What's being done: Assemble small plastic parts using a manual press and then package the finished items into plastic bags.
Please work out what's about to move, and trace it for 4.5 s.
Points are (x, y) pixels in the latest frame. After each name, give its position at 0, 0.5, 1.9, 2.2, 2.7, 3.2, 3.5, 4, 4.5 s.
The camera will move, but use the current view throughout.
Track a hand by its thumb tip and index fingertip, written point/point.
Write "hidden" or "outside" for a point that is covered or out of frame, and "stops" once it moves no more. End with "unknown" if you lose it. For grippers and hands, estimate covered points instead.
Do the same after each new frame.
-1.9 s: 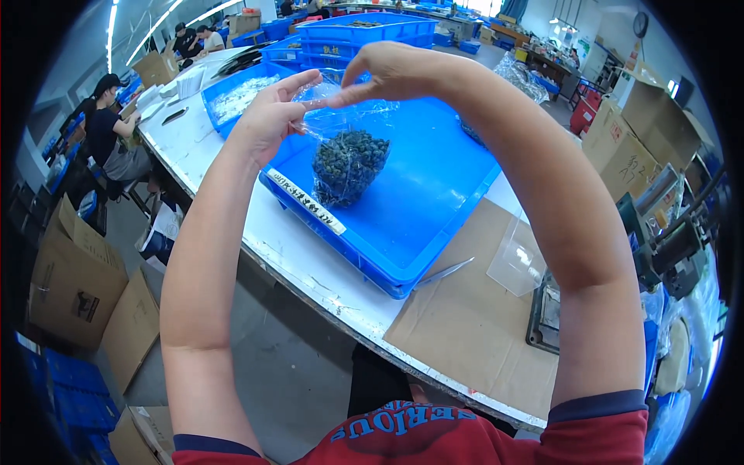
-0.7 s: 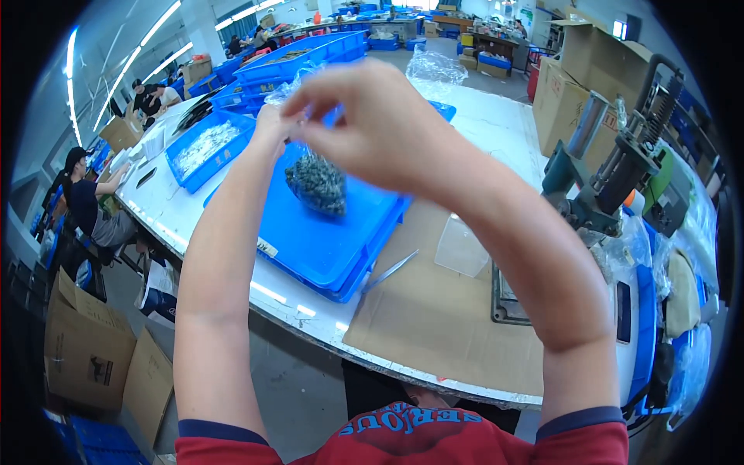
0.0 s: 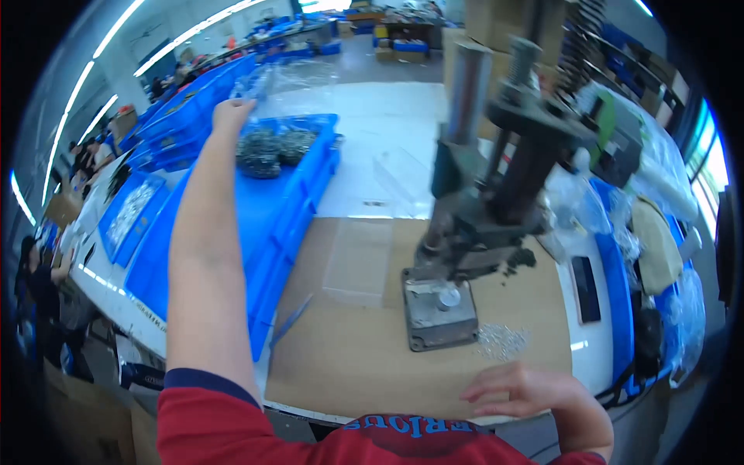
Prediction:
large clear bag of dark green parts: (258, 149) (279, 154) stops
small clear zip bag: hidden hidden (555, 313) (543, 303) (521, 287) (500, 288) (505, 283) (501, 269) (509, 255)
bunch of small dark green plastic parts: (518, 260) (518, 260) (518, 260) (518, 260) (511, 248) (488, 246) (484, 244) (488, 244) (534, 237)
left hand: (245, 103)/(241, 108) (248, 157)/(249, 135) (543, 323)/(550, 297) (525, 327)/(534, 306) (489, 297)/(505, 284) (483, 290)/(495, 270) (490, 279)/(501, 261) (489, 262)/(498, 249) (503, 258)/(507, 245)
right hand: (482, 410)/(472, 401) (586, 299)/(580, 297) (564, 313)/(564, 301) (540, 332)/(539, 321) (521, 256)/(525, 242) (489, 246)/(498, 240) (492, 247)/(498, 246) (498, 238)/(505, 242) (544, 216)/(539, 224)

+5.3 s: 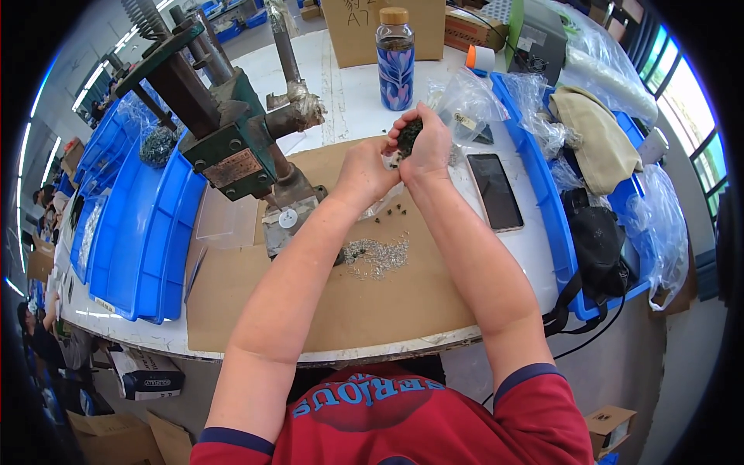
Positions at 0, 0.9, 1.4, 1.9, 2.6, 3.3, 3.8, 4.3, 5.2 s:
small clear zip bag: (382, 192) (371, 176) (347, 155) (350, 159) (351, 149) (352, 147) (351, 149) (348, 145) (346, 142)
bunch of small dark green plastic parts: (408, 136) (389, 176) (389, 176) (389, 176) (389, 176) (389, 176) (389, 176) (381, 177) (394, 179)
left hand: (399, 173)/(393, 155) (371, 163)/(373, 143) (338, 147)/(337, 126) (336, 152)/(338, 130) (339, 144)/(338, 119) (341, 145)/(341, 120) (338, 144)/(339, 122) (335, 139)/(335, 114) (334, 138)/(331, 139)
right hand: (422, 106)/(410, 117) (466, 98)/(442, 94) (400, 203)/(420, 170) (384, 129)/(382, 127) (377, 242)/(371, 239) (372, 243)/(367, 239) (379, 222)/(377, 216) (369, 214)/(384, 157) (404, 185)/(387, 166)

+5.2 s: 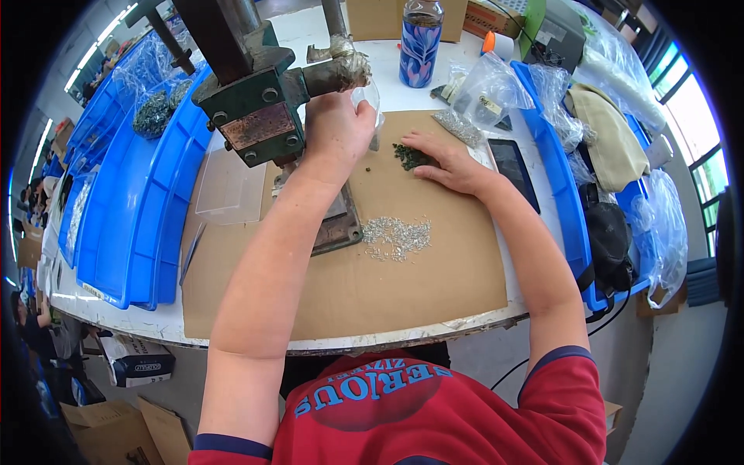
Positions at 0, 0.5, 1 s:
right hand: (422, 164)/(406, 143) (417, 165)/(402, 143) (432, 184)/(423, 165)

